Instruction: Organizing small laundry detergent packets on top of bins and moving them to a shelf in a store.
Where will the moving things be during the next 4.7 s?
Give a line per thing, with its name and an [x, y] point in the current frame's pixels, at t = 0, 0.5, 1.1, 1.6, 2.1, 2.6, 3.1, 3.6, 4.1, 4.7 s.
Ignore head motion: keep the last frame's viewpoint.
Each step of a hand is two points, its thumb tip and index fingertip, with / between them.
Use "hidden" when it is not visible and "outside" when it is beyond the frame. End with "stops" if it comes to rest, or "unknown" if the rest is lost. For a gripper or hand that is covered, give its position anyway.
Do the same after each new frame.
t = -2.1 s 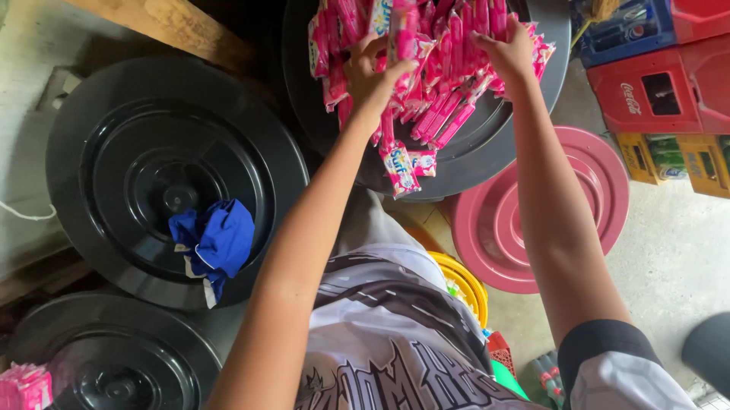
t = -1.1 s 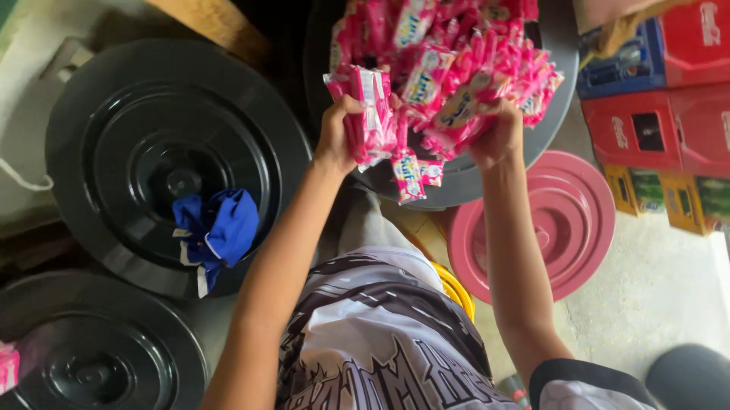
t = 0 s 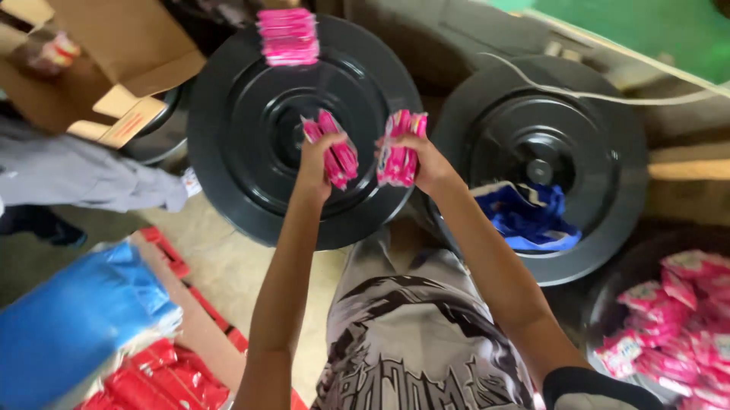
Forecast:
bunch of pink Surf packets: [332, 148] [301, 122] [273, 70] [296, 84] stops
bunch of pink Surf packets: [400, 148] [345, 109] [332, 77] [338, 86] stops
bunch of pink Surf packets: hidden hidden hidden hidden [634, 241] [630, 242] [651, 241] [486, 140] [304, 141] [307, 135]
bunch of pink Surf packets: hidden hidden hidden hidden [628, 268] [634, 270] [662, 295] [549, 174] [364, 136] [376, 150]
left hand: [343, 138]/[333, 129] [310, 117]/[282, 105] [319, 87]/[305, 42] [567, 209]/[580, 191] [652, 259]/[628, 226] [638, 254]/[629, 238] [667, 238]/[697, 235] [503, 96]/[548, 113] [307, 127]/[285, 126] [294, 137]/[296, 141]
right hand: [391, 141]/[390, 132] [327, 114]/[348, 86] [337, 96]/[365, 61] [541, 213]/[547, 202] [624, 266]/[647, 280] [642, 274]/[656, 289] [695, 320]/[707, 301] [639, 161]/[598, 137] [352, 118]/[353, 122] [375, 135]/[378, 134]

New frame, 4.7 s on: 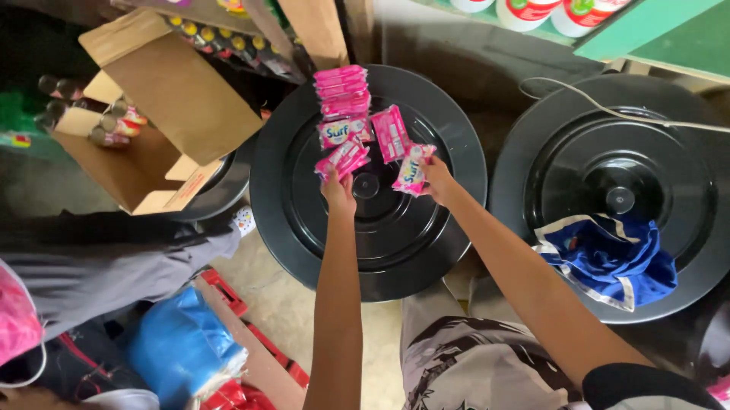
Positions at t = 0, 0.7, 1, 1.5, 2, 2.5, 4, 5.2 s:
bunch of pink Surf packets: [342, 159] [348, 109] [348, 109] [348, 109] [348, 109] [348, 109] [348, 109] hidden
bunch of pink Surf packets: [414, 169] [369, 108] [369, 108] [369, 108] [369, 108] [369, 108] [369, 108] hidden
bunch of pink Surf packets: outside outside outside [715, 241] [722, 251] [710, 247] [362, 105] hidden
bunch of pink Surf packets: [704, 349] [704, 349] [704, 349] [680, 316] [659, 317] [706, 271] [392, 102] hidden
left hand: [330, 166]/[332, 168] [553, 175]/[558, 147] outside [726, 261]/[724, 254] [692, 259]/[715, 234] [716, 249]/[705, 248] [390, 117]/[348, 82] outside
right hand: [417, 159]/[420, 156] [531, 220]/[531, 203] [709, 288]/outside [691, 329]/outside [677, 328]/[722, 320] outside [386, 117]/[412, 76] outside

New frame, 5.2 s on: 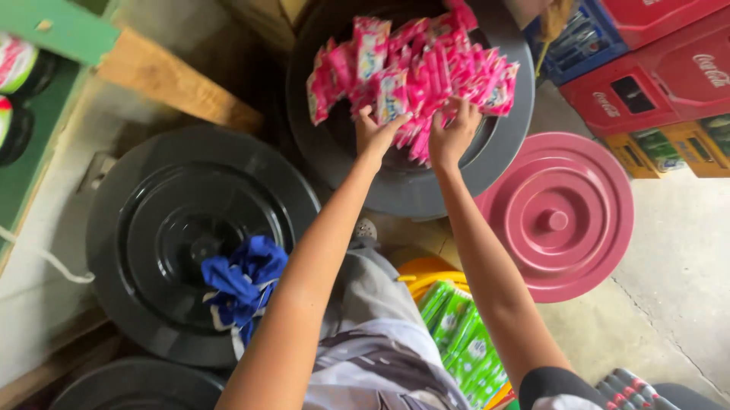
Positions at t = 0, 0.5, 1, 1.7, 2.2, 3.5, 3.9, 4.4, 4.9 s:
bunch of pink Surf packets: [389, 97] [387, 117] [358, 154] [143, 394] outside hidden hidden hidden hidden
bunch of pink Surf packets: [443, 82] [437, 91] [469, 106] [177, 326] outside hidden hidden hidden hidden
bunch of pink Surf packets: hidden hidden hidden hidden hidden hidden [364, 119] [361, 116] [393, 143]
left hand: [409, 115]/[372, 109] [397, 138]/[380, 134] [373, 155]/[365, 145] [142, 394]/[135, 365] outside [110, 323]/[30, 332] [332, 172]/[308, 156] [375, 132]/[347, 130] [392, 155]/[377, 147]
right hand: [437, 112]/[445, 101] [417, 115]/[438, 89] [467, 103]/[492, 92] [167, 310]/[166, 320] outside [265, 240]/[265, 230] [391, 159]/[412, 149] [392, 154]/[415, 145] [400, 150]/[427, 141]

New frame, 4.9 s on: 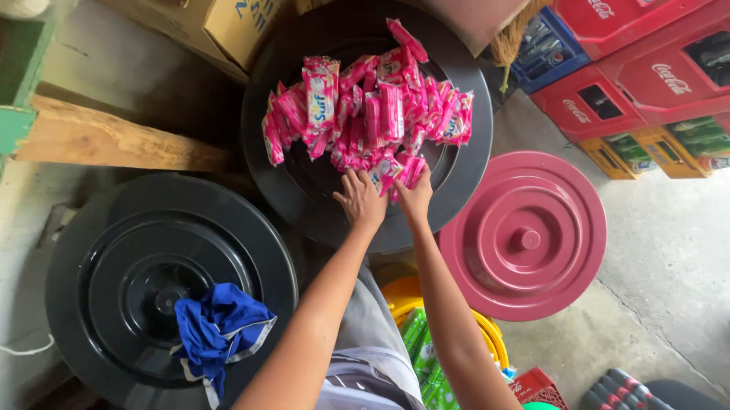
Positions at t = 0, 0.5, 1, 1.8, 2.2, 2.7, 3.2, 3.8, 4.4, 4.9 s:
bunch of pink Surf packets: [382, 174] [333, 252] outside outside outside outside outside outside outside hidden
bunch of pink Surf packets: [409, 173] [405, 247] outside outside outside outside outside outside stops
left hand: [382, 184]/[363, 176] [343, 253]/[336, 230] outside outside outside outside outside outside outside outside
right hand: [391, 175]/[422, 159] [422, 244]/[411, 230] outside outside outside outside outside outside outside outside

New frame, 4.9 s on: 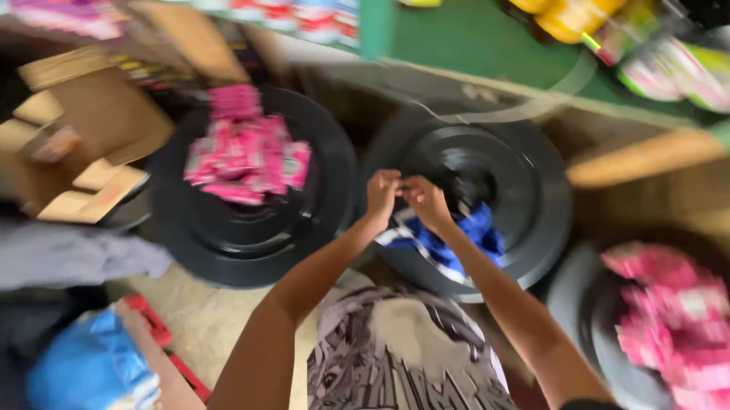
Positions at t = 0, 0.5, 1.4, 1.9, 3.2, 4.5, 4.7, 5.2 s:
bunch of pink Surf packets: hidden hidden [666, 280] [654, 293] [648, 303] [298, 245] [268, 235] [232, 198]
bunch of pink Surf packets: hidden hidden [681, 302] [670, 308] [679, 330] [312, 206] [293, 205] [274, 170]
left hand: [397, 182]/[398, 174] [578, 236]/[584, 231] [660, 288]/[660, 270] [639, 296]/[649, 274] [634, 314]/[624, 297] [300, 246]/[293, 237] [264, 224]/[260, 236] [247, 197]/[231, 201]
right hand: [407, 197]/[404, 186] [601, 252]/[606, 242] [665, 301]/[692, 308] [660, 316]/[679, 319] [676, 327]/[695, 341] [323, 230]/[312, 203] [294, 225]/[294, 200] [258, 182]/[273, 155]

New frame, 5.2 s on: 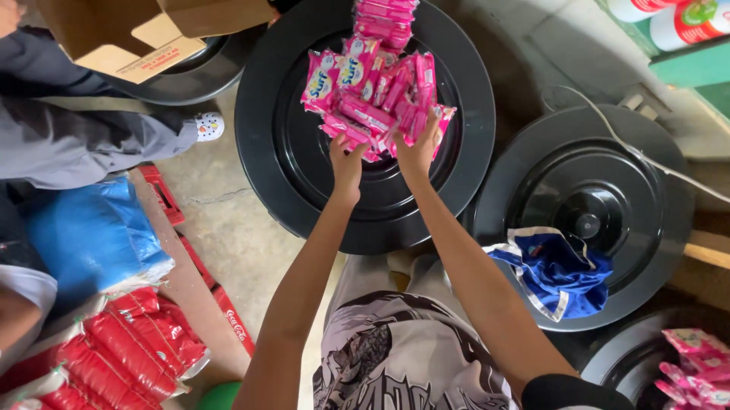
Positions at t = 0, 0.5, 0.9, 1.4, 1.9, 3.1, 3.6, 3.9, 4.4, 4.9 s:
bunch of pink Surf packets: [349, 134] [336, 123] hidden hidden hidden hidden hidden hidden hidden hidden
bunch of pink Surf packets: [420, 125] [425, 90] [425, 90] [425, 90] [425, 90] [425, 90] [425, 90] [425, 90] [425, 90] hidden
bunch of pink Surf packets: hidden hidden hidden outside outside outside outside [666, 174] [371, 147] [378, 63]
bunch of pink Surf packets: hidden hidden hidden outside outside outside outside [705, 218] [437, 156] [471, 84]
left hand: [370, 144]/[343, 135] [388, 159]/[370, 151] [563, 207]/[562, 196] [707, 347]/[703, 337] outside outside outside [643, 129]/[657, 140] [379, 138]/[350, 142] [391, 81]/[377, 50]
right hand: [395, 133]/[429, 106] [421, 145]/[435, 120] [564, 213]/[573, 202] outside outside outside outside outside/[723, 173] [438, 143]/[445, 135] [463, 90]/[496, 61]

